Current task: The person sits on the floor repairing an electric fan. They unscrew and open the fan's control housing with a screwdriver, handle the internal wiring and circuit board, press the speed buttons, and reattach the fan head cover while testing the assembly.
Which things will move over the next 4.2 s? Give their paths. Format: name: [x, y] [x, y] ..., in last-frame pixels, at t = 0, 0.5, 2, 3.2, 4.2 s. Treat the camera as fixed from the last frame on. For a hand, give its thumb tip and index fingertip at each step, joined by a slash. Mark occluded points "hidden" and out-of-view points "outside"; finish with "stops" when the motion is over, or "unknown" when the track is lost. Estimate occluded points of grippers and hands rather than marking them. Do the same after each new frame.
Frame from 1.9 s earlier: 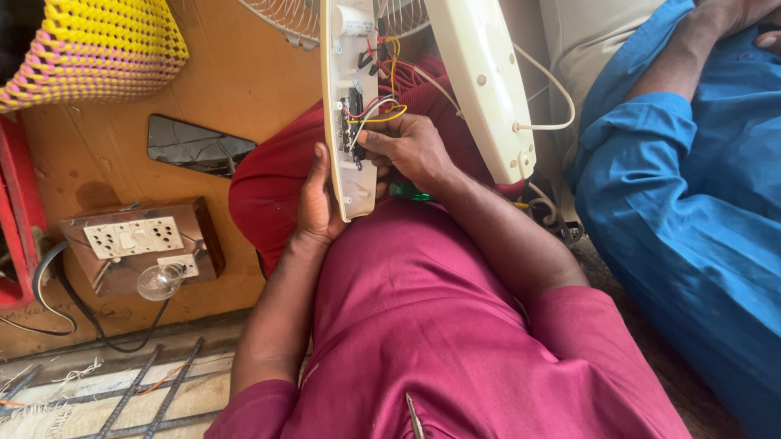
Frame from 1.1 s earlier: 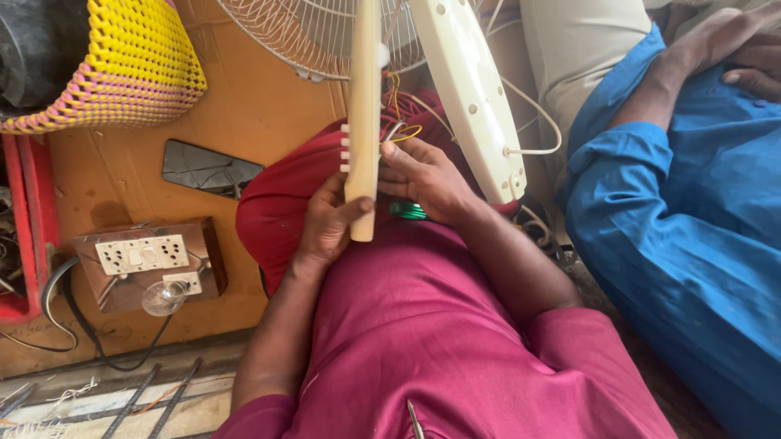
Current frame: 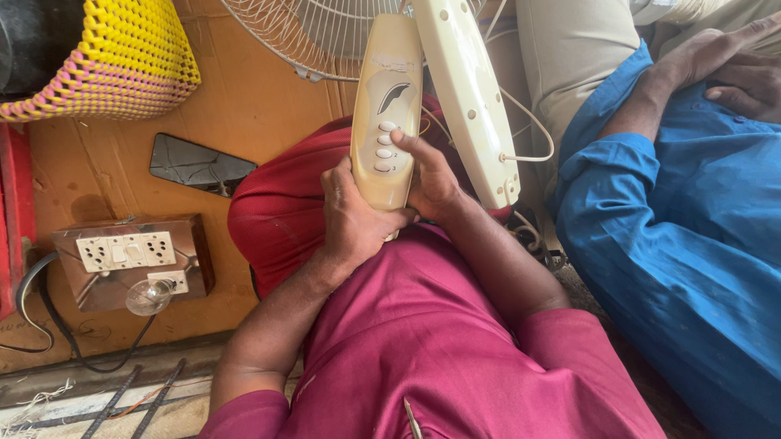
right hand: [397, 133]/[372, 133] [392, 122]/[374, 129] [395, 124]/[380, 127] [378, 163]/[370, 142] [410, 127]/[379, 127]

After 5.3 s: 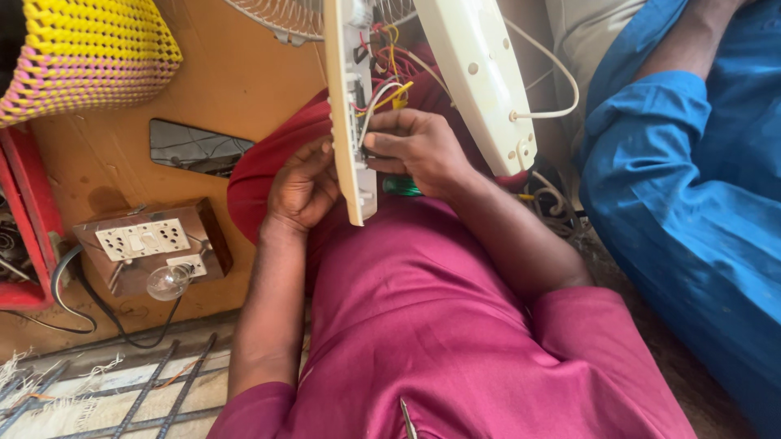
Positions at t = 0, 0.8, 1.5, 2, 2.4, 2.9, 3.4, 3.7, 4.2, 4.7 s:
cream control panel cover with buttons: [350, 95] [346, 104] [345, 104] [340, 102] [336, 104] [328, 106] [328, 108] [325, 110] [329, 107] [331, 81]
left hand: [324, 148]/[335, 140] [317, 152]/[341, 136] [322, 151]/[339, 134] [318, 155]/[325, 140] [331, 189]/[322, 141] [335, 188]/[324, 140] [332, 192]/[314, 117] [330, 198]/[313, 106] [331, 200]/[312, 116] [322, 175]/[310, 146]
right hand: [372, 136]/[364, 127] [364, 136]/[361, 133] [368, 132]/[365, 129] [364, 132]/[363, 127] [363, 131]/[363, 127] [313, 133]/[338, 119] [310, 137]/[340, 125] [311, 137]/[342, 121] [314, 139]/[336, 124] [334, 117]/[331, 101]

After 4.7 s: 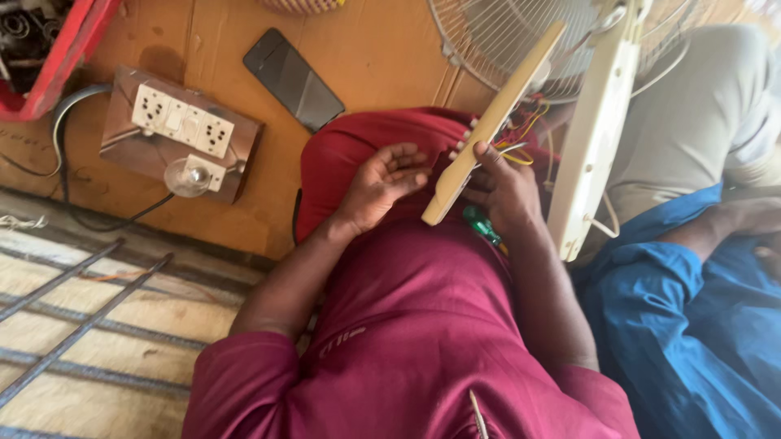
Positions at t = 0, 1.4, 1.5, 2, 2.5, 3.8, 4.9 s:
cream control panel cover with buttons: [494, 119] [445, 106] [445, 99] [465, 83] [476, 70] outside [521, 49]
cream electric fan with wire grille: [604, 73] outside outside outside outside outside outside
left hand: [416, 179]/[414, 150] [387, 109]/[426, 140] [391, 97]/[430, 130] [412, 76]/[466, 106] [424, 69]/[474, 88] [470, 75]/[466, 65] [491, 139]/[494, 89]
right hand: [483, 146]/[473, 131] outside outside outside outside outside outside

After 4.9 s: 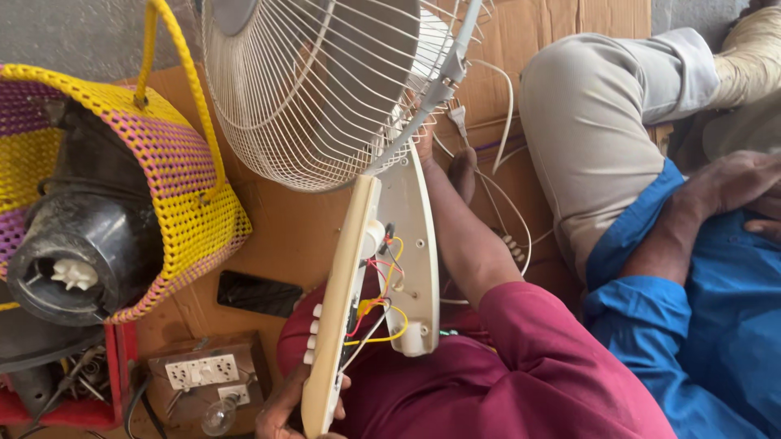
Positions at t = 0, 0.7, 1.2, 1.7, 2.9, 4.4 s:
cream control panel cover with buttons: [342, 305] [338, 342] [319, 350] [329, 366] [368, 361] [367, 337]
cream electric fan with wire grille: [372, 116] [364, 163] [367, 216] stops
left hand: [336, 432]/[329, 367] outside/[312, 390] outside/[337, 412] outside/[345, 415] outside/[342, 383] [410, 413]/[359, 360]
right hand: [418, 86]/[395, 76] [398, 187]/[404, 161] [414, 260]/[413, 249] [424, 320]/[425, 306] [406, 301]/[395, 284] [414, 320]/[403, 308]

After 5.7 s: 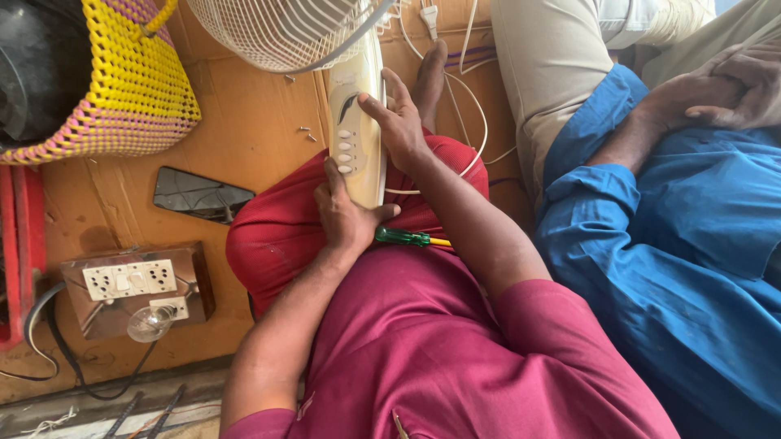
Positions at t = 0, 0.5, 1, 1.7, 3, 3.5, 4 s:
cream control panel cover with buttons: [355, 122] [355, 125] [355, 125] [354, 109] [410, 79] [379, 84] [341, 116]
cream electric fan with wire grille: [330, 37] [329, 44] [324, 44] outside [424, 64] [412, 42] outside
left hand: [395, 213]/[325, 161] [386, 216]/[323, 160] [383, 220]/[324, 162] [389, 191]/[322, 139] [445, 116]/[378, 75] [416, 147]/[352, 96] [368, 178]/[312, 114]
right hand: [360, 92]/[382, 63] [358, 98]/[379, 62] [360, 80]/[374, 55] [350, 30]/[353, 31] unknown

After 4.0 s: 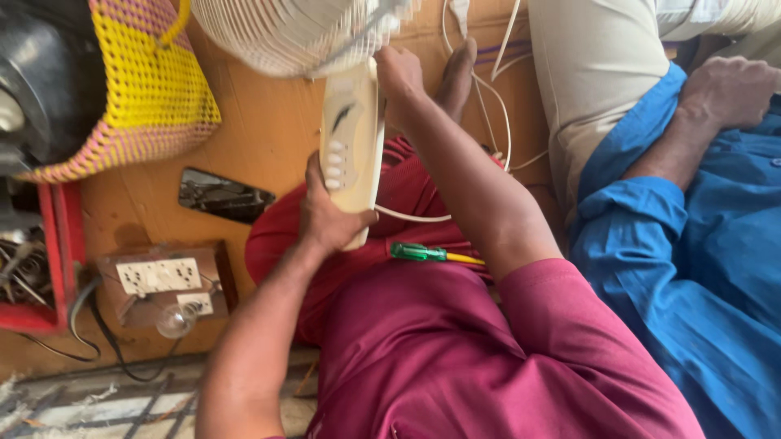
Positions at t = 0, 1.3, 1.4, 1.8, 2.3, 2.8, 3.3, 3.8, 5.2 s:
cream control panel cover with buttons: [349, 146] [327, 126] [329, 127] [326, 136] [340, 137] [329, 146] [344, 147] [341, 146] [358, 148]
cream electric fan with wire grille: [330, 43] [339, 46] [342, 47] [333, 52] [328, 53] [338, 59] [331, 57] [375, 98] [323, 76]
left hand: [375, 210]/[319, 145] [346, 213]/[338, 152] [346, 214]/[338, 154] [344, 223]/[337, 170] [366, 216]/[338, 157] [352, 224]/[335, 168] [373, 222]/[335, 161] [369, 223]/[339, 165] [384, 214]/[319, 172]
right hand: [365, 39]/[365, 46] [379, 40]/[346, 46] [373, 40]/[349, 44] [354, 38]/[359, 31] [362, 49]/[362, 33] [347, 73]/[362, 54] [361, 72]/[360, 63] [369, 142]/[368, 131] [387, 117]/[378, 113]

